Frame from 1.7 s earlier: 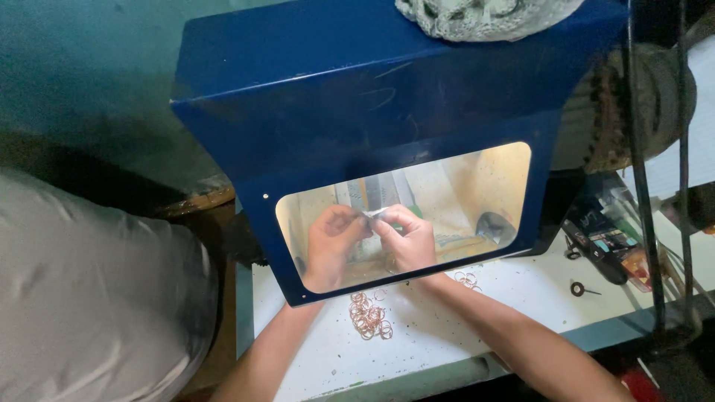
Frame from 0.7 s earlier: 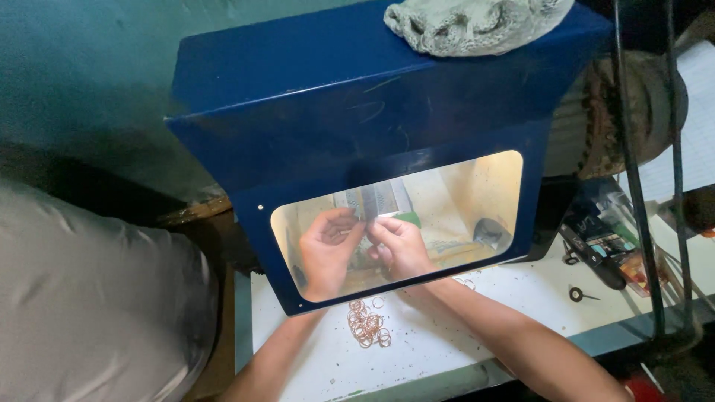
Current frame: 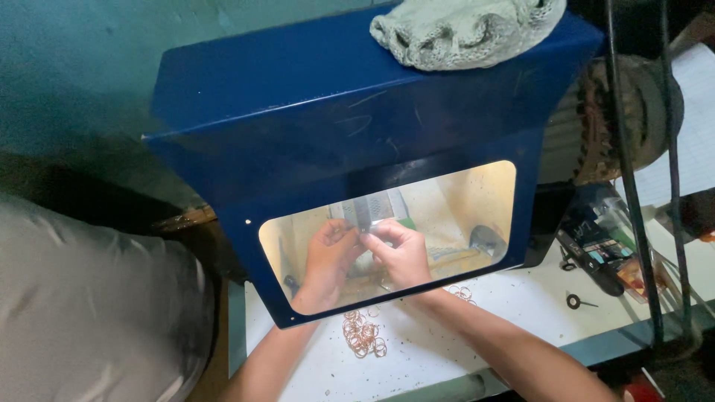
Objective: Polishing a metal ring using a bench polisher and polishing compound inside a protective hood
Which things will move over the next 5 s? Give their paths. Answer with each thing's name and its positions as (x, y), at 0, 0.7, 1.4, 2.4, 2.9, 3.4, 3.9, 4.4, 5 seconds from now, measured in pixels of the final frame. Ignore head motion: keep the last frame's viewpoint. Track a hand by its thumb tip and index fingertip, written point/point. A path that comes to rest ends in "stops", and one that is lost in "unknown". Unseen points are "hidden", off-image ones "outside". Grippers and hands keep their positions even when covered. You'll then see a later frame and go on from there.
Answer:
small metal ring: hidden hidden hidden hidden (365, 251) (367, 245) (360, 230) (358, 228) (363, 244)
left hand: (360, 229)/(353, 224) (362, 229)/(351, 230) (344, 236)/(338, 236) (343, 230)/(338, 228) (352, 239)/(350, 236) (365, 252)/(361, 246) (356, 231)/(352, 226) (354, 230)/(351, 223) (360, 253)/(353, 243)
right hand: (361, 235)/(361, 235) (359, 237)/(362, 234) (431, 288)/(419, 295) (373, 313)/(366, 310) (368, 260)/(368, 251) (370, 247)/(374, 235) (361, 233)/(362, 235) (358, 231)/(360, 233) (359, 248)/(365, 253)

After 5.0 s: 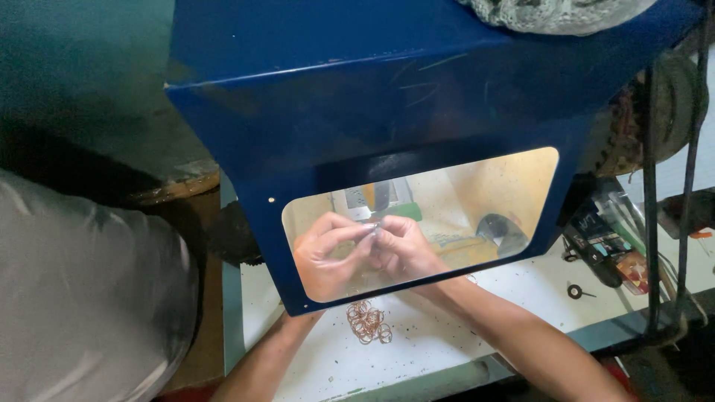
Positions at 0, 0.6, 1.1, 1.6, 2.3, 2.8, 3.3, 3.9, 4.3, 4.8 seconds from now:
small metal ring: (377, 228) (371, 213) (367, 209) (375, 225) (350, 210) (350, 211) (347, 209) (350, 211) (352, 211) (371, 224)
green polishing compound bar: (403, 212) (403, 212) (403, 212) (403, 212) (392, 217) (383, 219) (382, 223) (397, 221) (402, 227) (411, 218)
left hand: (377, 238)/(372, 227) (365, 216)/(366, 212) (364, 211)/(365, 207) (375, 233)/(371, 225) (349, 214)/(347, 213) (346, 213)/(343, 206) (346, 212)/(344, 201) (345, 212)/(341, 206) (351, 213)/(345, 206) (366, 225)/(360, 217)
right hand: (369, 231)/(374, 237) (368, 220)/(369, 225) (368, 216)/(374, 223) (370, 234)/(374, 241) (401, 215)/(399, 201) (385, 227)/(384, 209) (373, 226)/(384, 209) (381, 230)/(393, 208) (396, 233)/(399, 221) (370, 229)/(373, 230)

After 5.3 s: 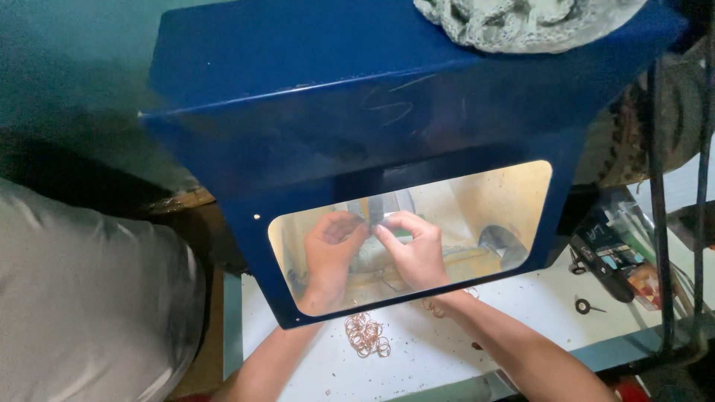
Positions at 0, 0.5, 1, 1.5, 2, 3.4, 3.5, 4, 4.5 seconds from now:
small metal ring: (372, 228) (365, 226) (372, 237) (378, 248) (382, 253) (367, 229) (366, 237) (374, 228) (372, 240)
left hand: (369, 227)/(355, 215) (363, 226)/(350, 212) (376, 243)/(362, 230) (382, 252)/(363, 243) (385, 265)/(355, 245) (364, 230)/(354, 215) (365, 237)/(359, 224) (374, 228)/(361, 220) (373, 248)/(358, 224)
right hand: (377, 228)/(378, 227) (363, 225)/(367, 227) (373, 234)/(375, 235) (377, 242)/(379, 242) (385, 250)/(382, 247) (364, 240)/(361, 232) (364, 249)/(362, 240) (376, 228)/(374, 226) (374, 247)/(373, 243)

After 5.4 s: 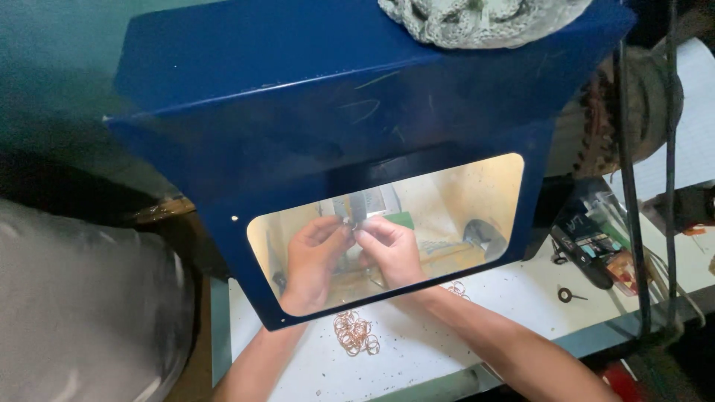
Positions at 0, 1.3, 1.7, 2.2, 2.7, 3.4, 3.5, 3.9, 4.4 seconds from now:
left hand: (348, 229)/(340, 220) (352, 230)/(345, 225) (347, 227)/(333, 211) (354, 239)/(345, 230) (348, 232)/(339, 216) (350, 240)/(354, 232) (353, 240)/(353, 232) (352, 227)/(349, 221) (349, 222)/(355, 220)

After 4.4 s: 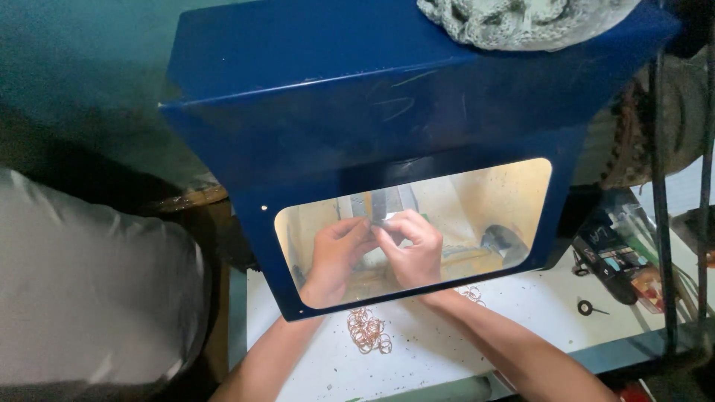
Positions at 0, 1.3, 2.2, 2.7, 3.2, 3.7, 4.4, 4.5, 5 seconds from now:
left hand: (372, 220)/(376, 218) (372, 232)/(368, 227) (368, 223)/(350, 211) (369, 224)/(349, 216) (372, 230)/(353, 216) (364, 224)/(356, 217) (368, 229)/(365, 224) (366, 224)/(363, 218) (365, 218)/(364, 213)

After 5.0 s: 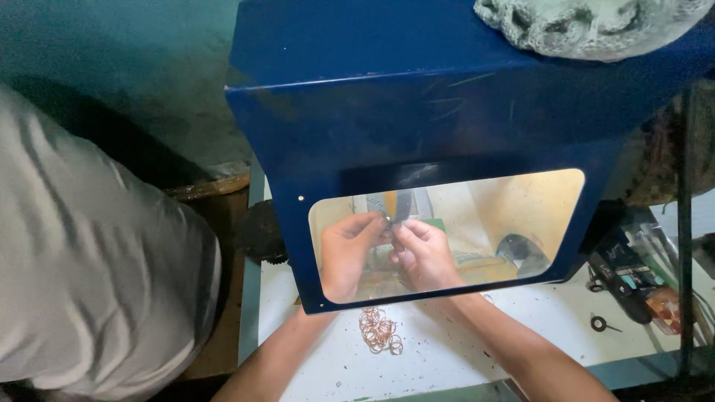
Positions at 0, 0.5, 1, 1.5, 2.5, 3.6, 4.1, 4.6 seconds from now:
small metal ring: (390, 221) (398, 235) (393, 226) (389, 225) (393, 228) stops
left hand: (384, 220)/(383, 215) (396, 239)/(389, 234) (391, 228)/(384, 222) (388, 221)/(373, 215) (393, 223)/(378, 219) (396, 222)/(384, 218) stops

